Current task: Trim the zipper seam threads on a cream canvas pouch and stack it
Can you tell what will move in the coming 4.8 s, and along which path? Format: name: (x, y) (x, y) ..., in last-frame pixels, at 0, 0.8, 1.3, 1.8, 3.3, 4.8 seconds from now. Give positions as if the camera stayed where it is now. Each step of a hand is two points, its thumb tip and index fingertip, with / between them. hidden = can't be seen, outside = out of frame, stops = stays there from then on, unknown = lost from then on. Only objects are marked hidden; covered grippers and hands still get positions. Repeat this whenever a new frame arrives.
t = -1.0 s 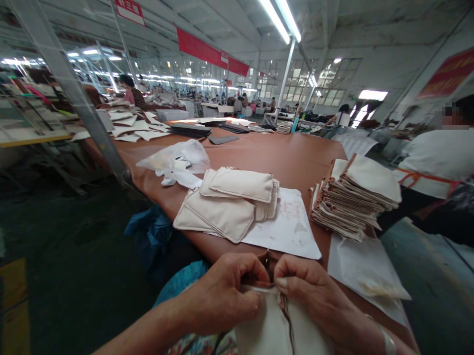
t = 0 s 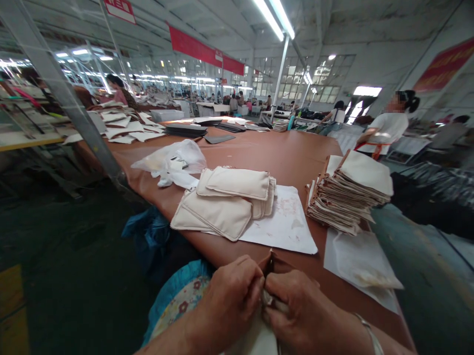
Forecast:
cream canvas pouch with brown lining: (263, 330) (268, 332) (260, 319) (278, 327) (274, 343) (281, 335)
left hand: (256, 279)/(257, 295) (261, 288)/(259, 297) (242, 253)/(245, 265) (279, 304)/(271, 308) (272, 330)/(265, 324) (283, 311)/(278, 318)
right hand: (274, 317)/(276, 318) (273, 305)/(275, 310) (273, 330)/(282, 326) (294, 298)/(281, 282) (286, 312)/(276, 314) (286, 303)/(293, 314)

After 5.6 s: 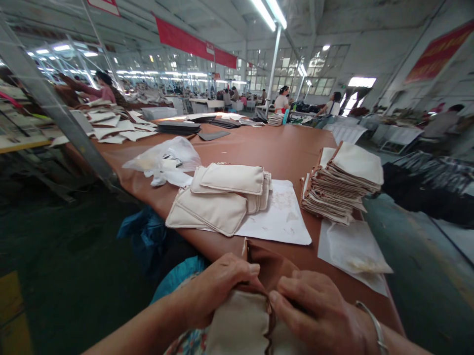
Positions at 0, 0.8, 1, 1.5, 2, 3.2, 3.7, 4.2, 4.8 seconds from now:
cream canvas pouch with brown lining: (253, 318) (269, 322) (272, 320) (272, 314) (283, 307) (252, 284) (254, 274) (262, 281) (278, 285)
left hand: (262, 277)/(264, 307) (266, 304)/(260, 312) (269, 299)/(262, 309) (263, 246)/(262, 294) (272, 292)/(243, 296) (242, 213)/(264, 241) (248, 283)/(240, 270) (275, 266)/(266, 274) (276, 272)/(272, 282)
right hand: (282, 311)/(270, 306) (304, 294)/(287, 287) (285, 284)/(287, 306) (284, 299)/(292, 309) (303, 291)/(312, 302) (302, 308)/(296, 309) (289, 246)/(278, 235) (277, 261)/(273, 271) (282, 251)/(287, 267)

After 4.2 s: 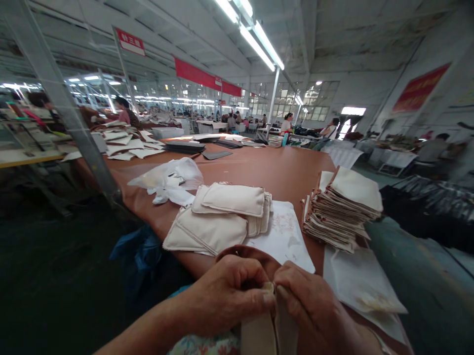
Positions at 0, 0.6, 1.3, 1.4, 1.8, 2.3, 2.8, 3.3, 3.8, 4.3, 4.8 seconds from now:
cream canvas pouch with brown lining: (265, 318) (281, 322) (283, 325) (282, 325) (280, 329) (274, 331) (286, 336) (296, 333) (292, 329) (282, 323) (294, 332)
left hand: (278, 300)/(269, 309) (279, 307)/(275, 319) (273, 292)/(270, 305) (274, 290)/(271, 303) (272, 303)/(271, 313) (293, 303)/(272, 314) (294, 309)/(281, 326) (274, 318)/(270, 296) (271, 299)/(274, 307) (252, 264)/(258, 278) (273, 296)/(278, 308)
right hand: (280, 294)/(276, 306) (285, 283)/(291, 301) (276, 292)/(285, 298) (278, 289)/(286, 296) (283, 295)/(278, 299) (295, 327)/(286, 327) (294, 307)/(304, 327) (295, 295)/(292, 315) (290, 297)/(285, 315) (293, 296)/(289, 316) (293, 300)/(282, 314)

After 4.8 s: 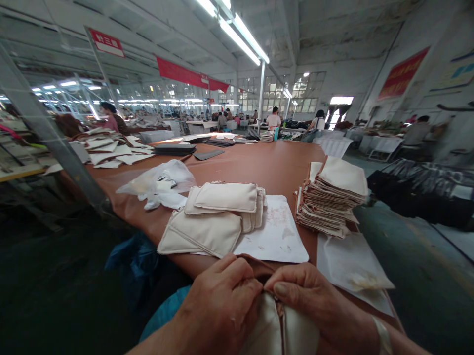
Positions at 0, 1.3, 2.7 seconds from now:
cream canvas pouch with brown lining: (278, 320) (274, 327) (268, 344)
left hand: (258, 289)/(263, 300) (253, 297)/(276, 298) (251, 321)/(258, 332)
right hand: (276, 290)/(268, 305) (274, 296)/(277, 319) (274, 329)/(281, 335)

